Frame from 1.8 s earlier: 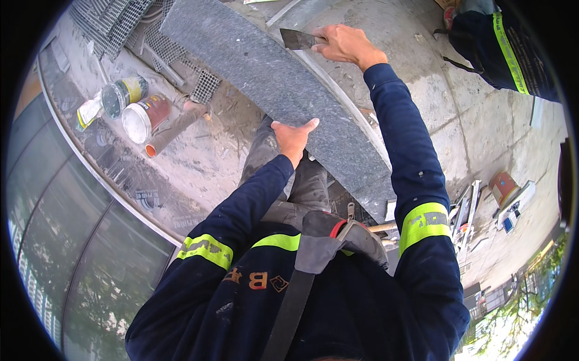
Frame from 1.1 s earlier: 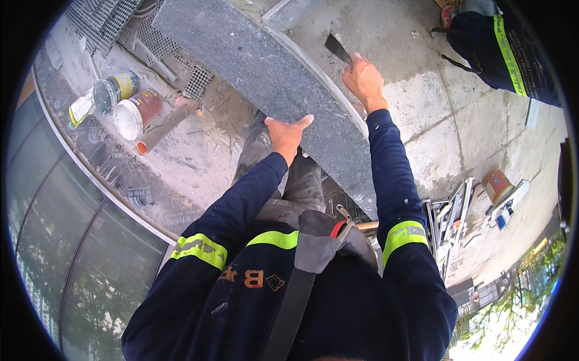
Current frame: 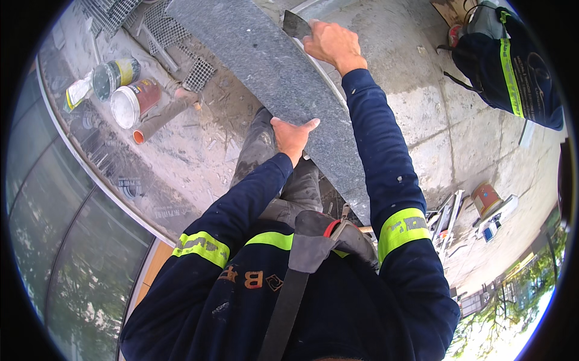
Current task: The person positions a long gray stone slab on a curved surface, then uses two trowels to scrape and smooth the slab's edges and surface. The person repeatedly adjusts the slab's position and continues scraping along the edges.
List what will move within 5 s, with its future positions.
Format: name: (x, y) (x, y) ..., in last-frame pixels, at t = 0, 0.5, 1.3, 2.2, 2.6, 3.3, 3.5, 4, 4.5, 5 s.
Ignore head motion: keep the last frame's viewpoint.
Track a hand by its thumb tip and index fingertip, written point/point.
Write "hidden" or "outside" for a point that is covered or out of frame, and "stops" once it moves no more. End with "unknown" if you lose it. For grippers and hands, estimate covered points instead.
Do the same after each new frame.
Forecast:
metal putty knife: (299, 27) (306, 33) (305, 24) (307, 28) (348, 38) (359, 49) (328, 32) (301, 22) (298, 21) (328, 52)
right hand: (311, 38)/(316, 31) (316, 46)/(324, 38) (316, 36)/(319, 24) (324, 36)/(322, 27) (356, 54)/(354, 40) (365, 64)/(361, 50) (333, 47)/(333, 45) (313, 35)/(315, 29) (312, 32)/(313, 24) (344, 55)/(340, 47)

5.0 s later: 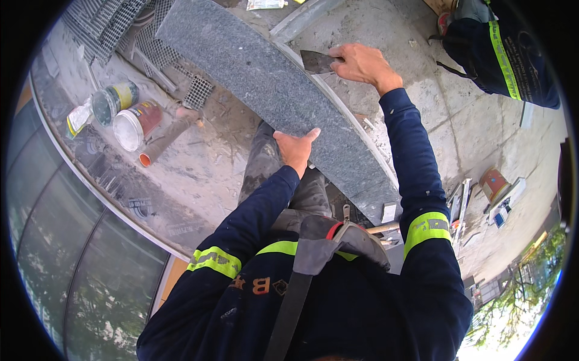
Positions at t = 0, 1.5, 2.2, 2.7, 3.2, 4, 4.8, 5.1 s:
metal putty knife: (320, 61) (309, 32) (289, 33) (286, 34) (314, 60) (305, 72) (297, 61) (303, 66)
right hand: (336, 63)/(332, 54) (318, 43)/(318, 42) (302, 38)/(298, 27) (301, 38)/(298, 29) (330, 62)/(325, 51) (320, 88)/(310, 71) (314, 77)/(306, 64) (315, 78)/(308, 65)

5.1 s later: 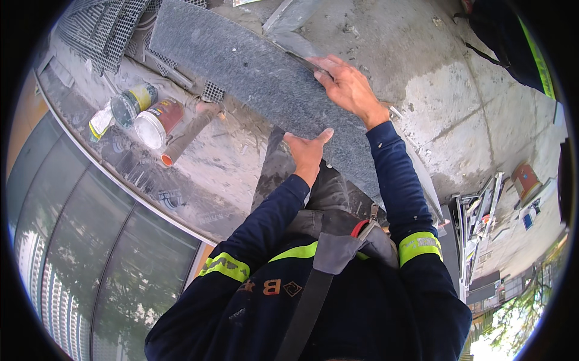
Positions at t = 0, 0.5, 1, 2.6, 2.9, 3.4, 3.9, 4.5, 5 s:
metal putty knife: (305, 61) (286, 47) (279, 42) outside (410, 58) (355, 62) (402, 126) (370, 114) (349, 97)
long gray stone slab: (287, 93) (287, 92) (286, 92) (290, 94) (293, 87) (292, 87) (310, 112) (306, 111) (303, 111)
right hand: (320, 74)/(311, 60) (303, 60)/(297, 44) (294, 58)/(291, 43) (352, 4)/outside (406, 80)/(411, 62) (360, 83)/(366, 83) (410, 143)/(407, 127) (393, 128)/(375, 112) (386, 117)/(364, 102)

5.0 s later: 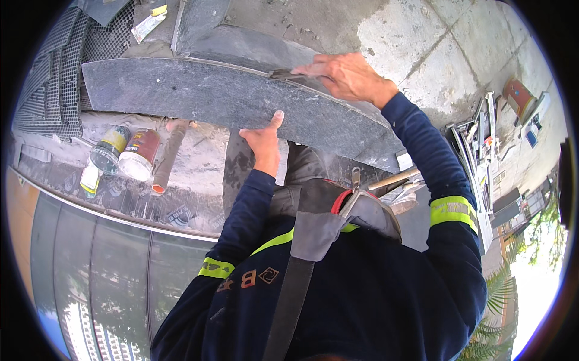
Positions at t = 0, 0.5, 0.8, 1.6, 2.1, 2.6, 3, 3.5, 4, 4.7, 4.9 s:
metal putty knife: (286, 74) (263, 64) (298, 79) (261, 62) (282, 71) (270, 68) (274, 71) (237, 59) (245, 60) (193, 48) (206, 53)
long gray stone slab: (253, 101) (249, 100) (249, 100) (248, 98) (251, 98) (248, 96) (247, 96) (247, 95) (246, 95) (242, 92) (242, 93)
left hand: (280, 114)/(249, 125) (282, 115)/(249, 127) (282, 114)/(251, 126) (285, 113)/(256, 124) stops
right hand: (333, 79)/(303, 72) (299, 60)/(272, 56) (321, 77)/(299, 69) (301, 58)/(268, 56) (311, 67)/(281, 63) (305, 63)/(282, 61) (299, 62)/(272, 62) (283, 51)/(256, 55) (266, 48)/(236, 51) (234, 42)/(203, 45) (235, 43)/(206, 45)

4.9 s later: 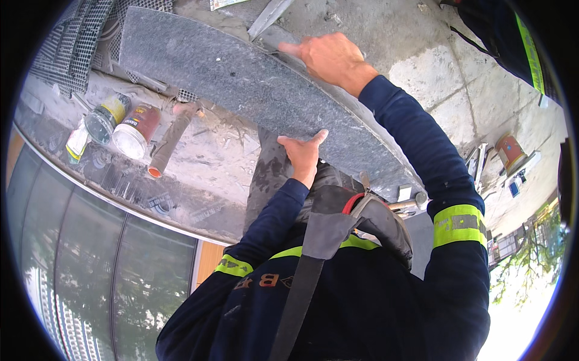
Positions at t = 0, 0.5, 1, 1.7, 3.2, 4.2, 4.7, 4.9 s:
metal putty knife: (274, 51) (316, 58) (317, 81) (267, 48) (338, 36) (347, 19) (322, 34) (288, 38)
right hand: (305, 53)/(276, 43) (341, 71)/(337, 61) (347, 93)/(330, 79) (305, 59)/(284, 47) (340, 45)/(345, 48) (352, 24)/(365, 26) (334, 55)/(339, 45) (302, 53)/(313, 49)

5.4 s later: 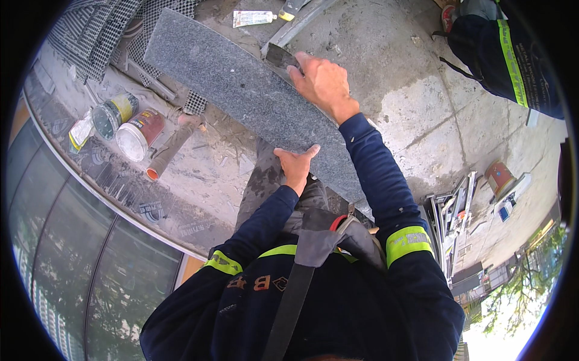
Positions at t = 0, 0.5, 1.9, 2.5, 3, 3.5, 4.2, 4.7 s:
metal putty knife: (283, 58) (291, 39) (278, 54) (280, 61) (313, 89) (302, 60) (288, 45) (293, 56)
right hand: (293, 68)/(304, 65) (313, 58)/(297, 41) (293, 64)/(298, 58) (298, 70)/(300, 62) (331, 95)/(330, 83) (298, 78)/(315, 69) (297, 42)/(307, 47) (308, 64)/(309, 55)

